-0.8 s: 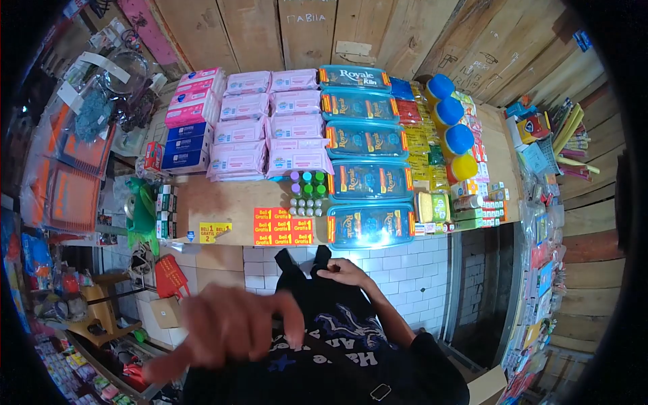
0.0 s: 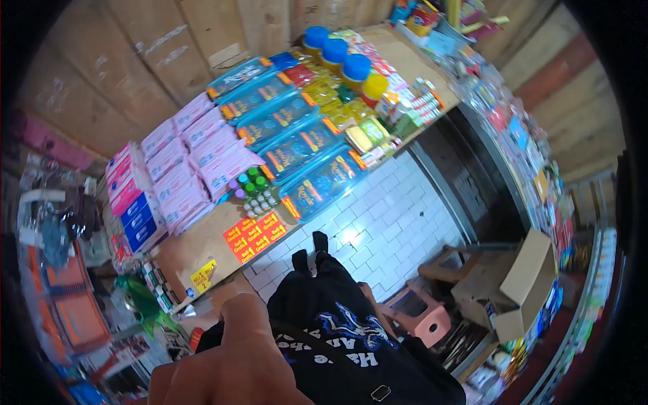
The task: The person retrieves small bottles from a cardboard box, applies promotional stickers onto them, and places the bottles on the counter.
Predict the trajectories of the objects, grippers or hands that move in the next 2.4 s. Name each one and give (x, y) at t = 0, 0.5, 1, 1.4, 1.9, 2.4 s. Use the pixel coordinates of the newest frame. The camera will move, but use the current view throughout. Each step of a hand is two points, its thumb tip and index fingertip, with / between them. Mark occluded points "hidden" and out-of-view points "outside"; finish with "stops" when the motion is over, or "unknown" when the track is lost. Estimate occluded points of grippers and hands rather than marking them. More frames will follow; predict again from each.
left hand: outside outside (570, 281)/(552, 301) (477, 265)/(475, 260) (508, 261)/(506, 258) (543, 263)/(543, 265)
right hand: (354, 281)/(359, 290) (360, 307)/(357, 317) (397, 310)/(391, 318) (392, 310)/(383, 318) (470, 277)/(463, 281) (542, 273)/(540, 269)

